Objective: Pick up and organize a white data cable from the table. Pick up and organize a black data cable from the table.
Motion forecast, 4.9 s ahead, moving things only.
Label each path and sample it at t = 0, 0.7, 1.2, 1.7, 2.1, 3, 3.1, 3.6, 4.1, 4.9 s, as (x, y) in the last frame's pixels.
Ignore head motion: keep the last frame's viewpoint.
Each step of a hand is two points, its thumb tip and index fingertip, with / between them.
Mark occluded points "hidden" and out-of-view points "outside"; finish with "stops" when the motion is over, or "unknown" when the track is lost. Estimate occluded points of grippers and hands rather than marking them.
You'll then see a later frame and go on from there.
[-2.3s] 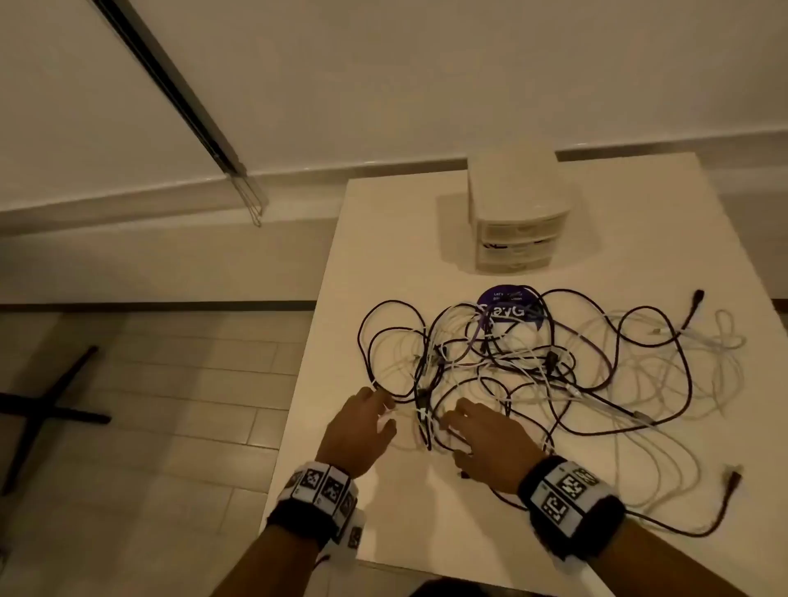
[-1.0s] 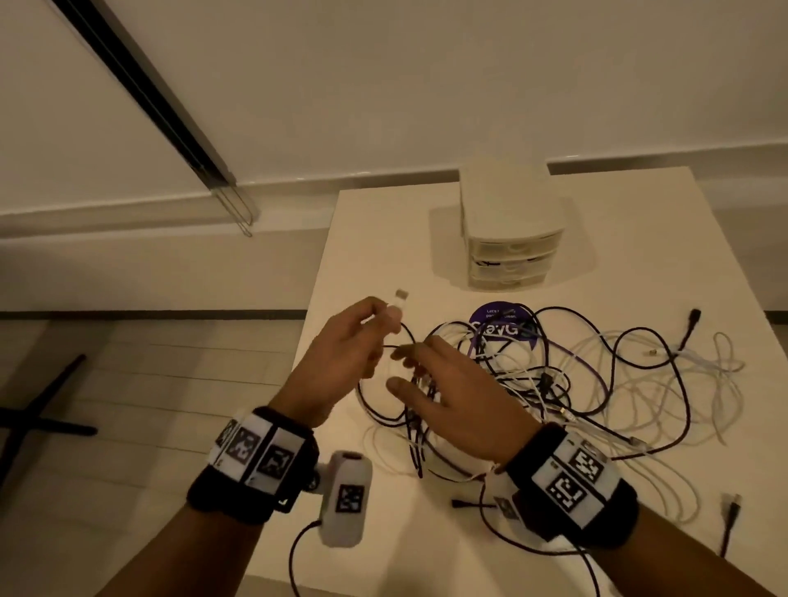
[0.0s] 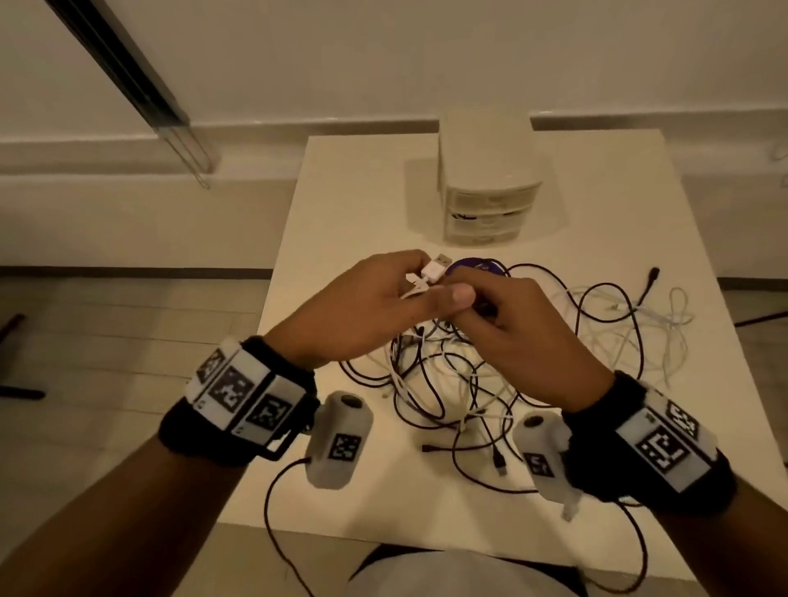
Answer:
white USB cable: (425, 278) (459, 155) (436, 235) (359, 115) (502, 225) (508, 211) (515, 224) (411, 265) (416, 279) (448, 420)
tangle of black, white and purple cables: (480, 369) (480, 369) (496, 381) (480, 335) (491, 364) (489, 369) (488, 365) (490, 363) (496, 369) (496, 369)
left hand: (465, 287)/(458, 292) (439, 231)/(434, 201) (494, 20)/(525, 98) (346, 104)/(376, 102) (477, 270)/(485, 279) (489, 250)/(500, 253) (495, 266)/(484, 278) (449, 228)/(454, 251) (452, 291)/(448, 308) (465, 461)/(449, 409)
right hand: (440, 288)/(429, 305) (530, 253)/(514, 277) (453, 245)/(426, 237) (480, 192)/(461, 240) (481, 170)/(463, 226) (485, 195)/(478, 210) (497, 186)/(478, 210) (513, 284)/(526, 317) (580, 543)/(567, 576) (462, 338)/(463, 305)

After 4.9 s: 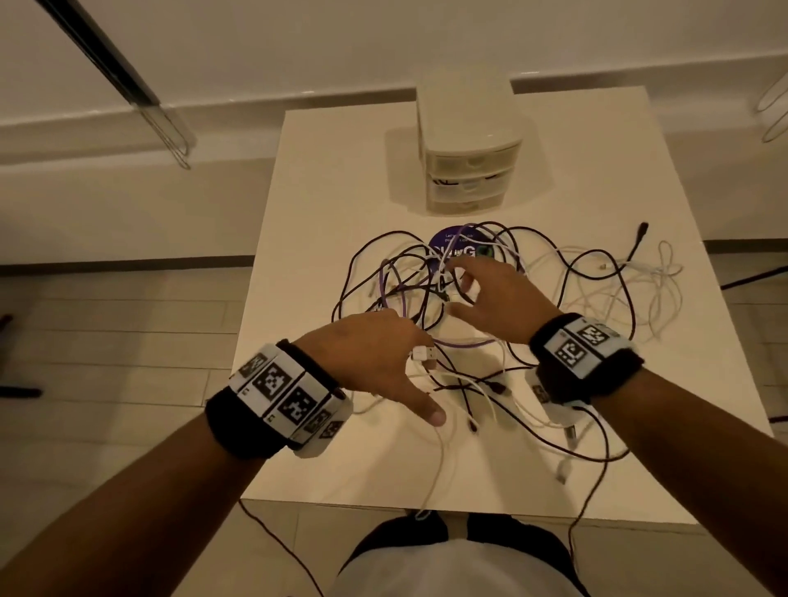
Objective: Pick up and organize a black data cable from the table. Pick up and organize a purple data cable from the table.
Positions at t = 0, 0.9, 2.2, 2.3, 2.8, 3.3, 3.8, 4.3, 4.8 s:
white USB cable: (431, 382) (354, 275) (404, 203) (392, 197) (347, 265) (439, 211) (486, 112) (401, 194) (379, 276)
black USB cable: hidden (418, 315) (416, 276) (408, 226) (379, 279) (426, 200) (506, 116) (413, 203) (381, 269)
left hand: (447, 417)/(432, 371) (373, 278)/(378, 273) (420, 202)/(447, 253) (432, 191)/(435, 238) (303, 70)/(296, 125) (394, 158)/(384, 196) (444, 215)/(424, 247) (354, 111)/(371, 135) (383, 142)/(385, 185)
right hand: (445, 303)/(445, 271) (443, 261)/(441, 254) (408, 242)/(412, 207) (398, 247)/(429, 183) (474, 310)/(493, 337) (495, 283)/(504, 308) (536, 207)/(529, 241) (475, 281)/(487, 313) (422, 422)/(435, 450)

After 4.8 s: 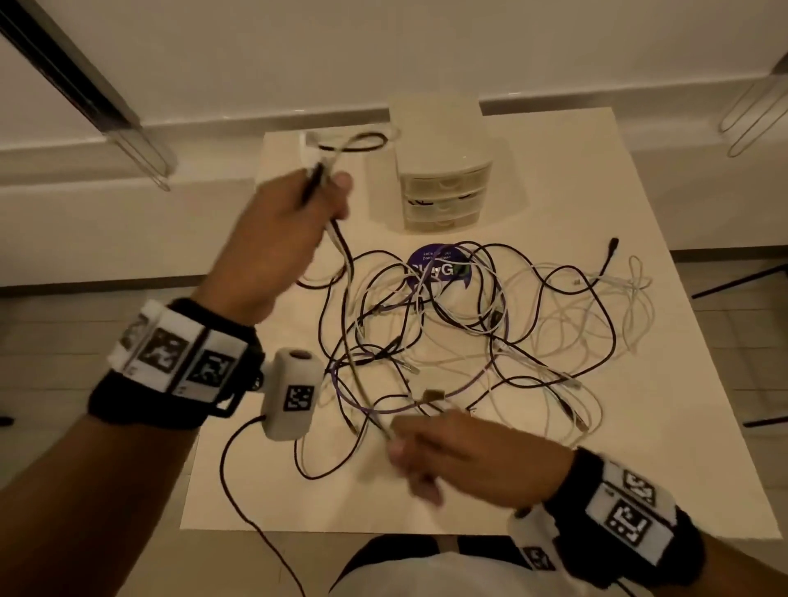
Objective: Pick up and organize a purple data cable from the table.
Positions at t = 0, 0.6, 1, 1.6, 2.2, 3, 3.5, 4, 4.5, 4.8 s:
white USB cable: (345, 302) (342, 493) (373, 405) (425, 358) (302, 274) (401, 261) (328, 218) (303, 312) (409, 323) (349, 277)
black USB cable: (347, 295) (324, 481) (354, 432) (414, 330) (305, 381) (410, 289) (345, 293) (333, 323) (384, 343) (366, 260)
dark data cable with black plug: hidden hidden hidden (423, 428) (424, 428) (426, 258) (347, 297) (363, 328) (405, 342) (378, 265)
left hand: (345, 171)/(350, 212) (402, 400)/(391, 412) (410, 406)/(398, 407) (423, 350)/(404, 352) (324, 224)/(303, 294) (435, 285)/(454, 290) (331, 137)/(335, 204) (351, 157)/(317, 204) (425, 363)/(362, 369) (280, 164)/(267, 217)
right hand: (392, 448)/(406, 477) (300, 437)/(310, 463) (404, 384)/(404, 415) (393, 489)/(419, 494) (474, 421)/(472, 412) (417, 275)/(430, 261) (355, 317)/(362, 353) (410, 397)/(431, 431) (407, 376)/(416, 396) (442, 389)/(460, 419)

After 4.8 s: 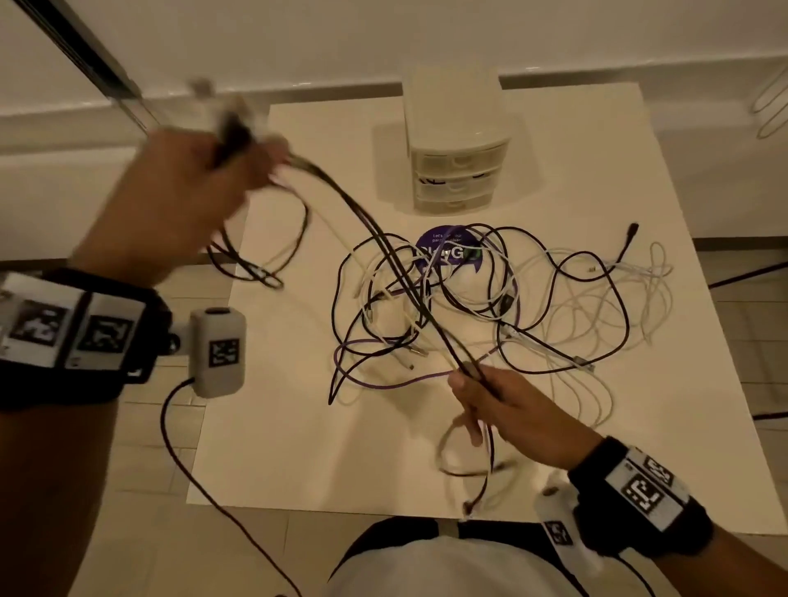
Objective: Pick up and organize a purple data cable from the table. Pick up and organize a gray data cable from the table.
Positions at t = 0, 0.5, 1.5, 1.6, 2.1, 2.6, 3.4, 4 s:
white USB cable: (357, 259) (377, 341) (391, 424) (395, 425) (413, 411) (412, 437) (405, 413) (363, 278)
black USB cable: (376, 240) (438, 354) (413, 431) (417, 429) (433, 424) (459, 427) (408, 413) (420, 379)
dark data cable with black plug: (388, 246) (422, 347) (404, 369) (406, 369) (428, 357) (458, 370) (424, 289) hidden
dark data cable with gray plug: hidden (503, 441) (503, 441) (503, 441) (522, 429) (523, 424) (581, 477) (414, 349)
left hand: (285, 134)/(270, 192) (381, 264)/(339, 298) (417, 388)/(380, 391) (419, 391)/(382, 395) (439, 373)/(404, 375) (467, 382)/(433, 383) (439, 298)/(420, 323) (416, 280)/(439, 289)
right hand: (450, 376)/(468, 408) (394, 499)/(387, 495) (553, 443)/(555, 423) (591, 470)/(600, 444) (623, 492)/(622, 484) (592, 472)/(612, 475) (673, 287)/(645, 303) (398, 297)/(401, 272)

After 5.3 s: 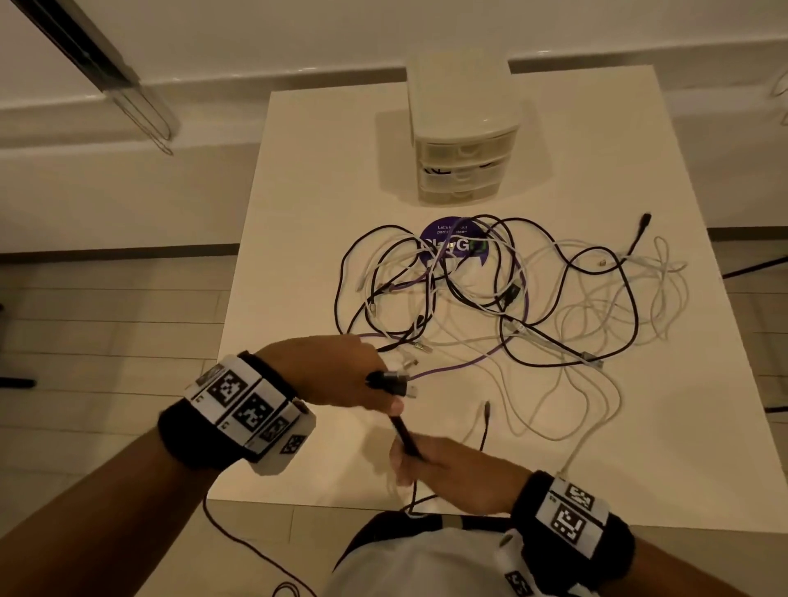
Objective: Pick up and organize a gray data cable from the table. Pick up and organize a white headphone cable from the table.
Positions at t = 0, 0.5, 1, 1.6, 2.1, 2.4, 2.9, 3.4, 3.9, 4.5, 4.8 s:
black USB cable: (400, 425) (407, 426) (383, 402) (384, 401) (408, 368) (445, 334) (416, 323) (426, 407) (407, 416) (400, 384) (417, 356)
dark data cable with black plug: (389, 383) (414, 379) (436, 315) (448, 315) (438, 251) hidden hidden hidden hidden (306, 152) (317, 137)
dark data cable with gray plug: (406, 437) (456, 468) (468, 399) (477, 401) (426, 253) (467, 212) (393, 178) (392, 155) (424, 197) (287, 147) (451, 208)
white data cable: hidden (523, 329) (523, 329) (510, 317) (526, 285) (492, 230) (459, 237) (470, 268) (493, 218) (402, 130) (492, 244)
left hand: (403, 404)/(368, 405) (419, 406)/(407, 390) (460, 323)/(436, 338) (471, 321)/(432, 341) (453, 277)/(447, 284) (513, 241)/(504, 245) (425, 183)/(437, 206) (439, 184)/(422, 198) (452, 210)/(434, 243) (346, 149)/(341, 184) (487, 222)/(482, 235)
right hand: (392, 452)/(393, 472) (453, 408)/(454, 387) (554, 388)/(566, 391) (521, 335)/(513, 323) (522, 289)/(524, 281) (493, 248)/(501, 233) (478, 257)/(478, 278) (527, 265)/(553, 293) (538, 237)/(549, 260) (556, 251)/(550, 257) (504, 261)/(495, 266)

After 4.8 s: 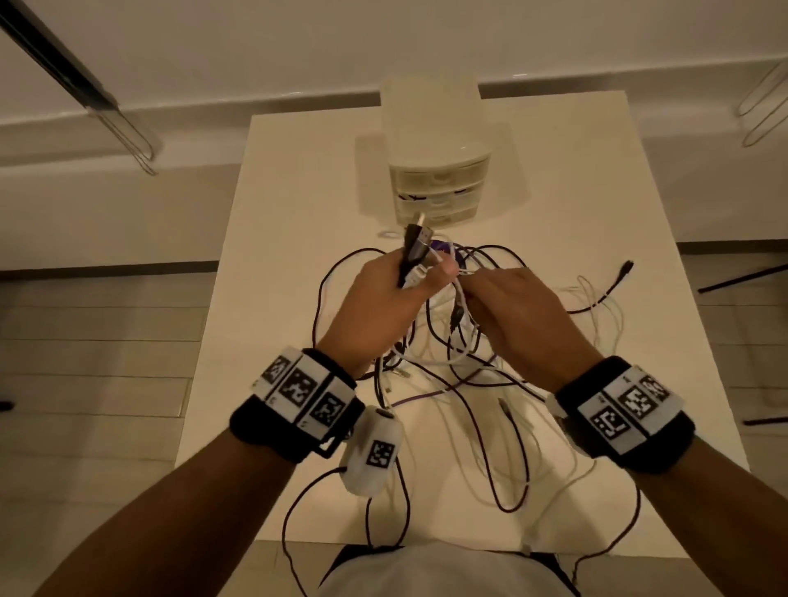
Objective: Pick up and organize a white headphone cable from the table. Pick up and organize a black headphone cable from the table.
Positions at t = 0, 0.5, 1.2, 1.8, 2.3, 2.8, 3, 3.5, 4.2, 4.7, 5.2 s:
black USB cable: (382, 394) (383, 433) (351, 474) (298, 430) (287, 418) (307, 412) (297, 421) (330, 434) (368, 416) (365, 414) (401, 436)
dark data cable with black plug: (272, 181) (292, 156) (314, 234) (330, 291) (305, 287) (301, 269) (304, 286) (348, 304) (398, 306) (396, 306) (418, 321)
dark data cable with gray plug: (415, 244) (273, 144) (398, 307) (322, 279) (300, 275) (296, 255) (304, 272) (344, 301) (396, 298) (394, 298) (409, 305)
white data cable: (453, 283) (385, 231) (382, 387) (293, 499) (262, 473) (273, 474) (270, 493) (323, 480) (385, 438) (385, 437) (418, 425)
white cable with orange-tipped plug: hidden hidden hidden (567, 475) (567, 475) (567, 475) (567, 475) (567, 475) (567, 475) (593, 438) (563, 300)
left hand: (450, 258)/(447, 270) (322, 168)/(330, 188) (423, 335)/(404, 373) (355, 307)/(316, 328) (340, 299)/(301, 321) (332, 295)/(289, 320) (346, 307)/(305, 340) (377, 328)/(337, 344) (423, 321)/(393, 343) (423, 319)/(396, 339) (437, 361)/(438, 347)
right hand: (470, 295)/(464, 298) (524, 305)/(519, 303) (431, 314)/(394, 305) (391, 585)/(360, 489) (429, 384)/(458, 432) (330, 509)/(329, 502) (324, 522)/(344, 503) (475, 412)/(479, 403) (579, 430)/(585, 441) (571, 361)/(574, 372) (550, 294)/(570, 306)

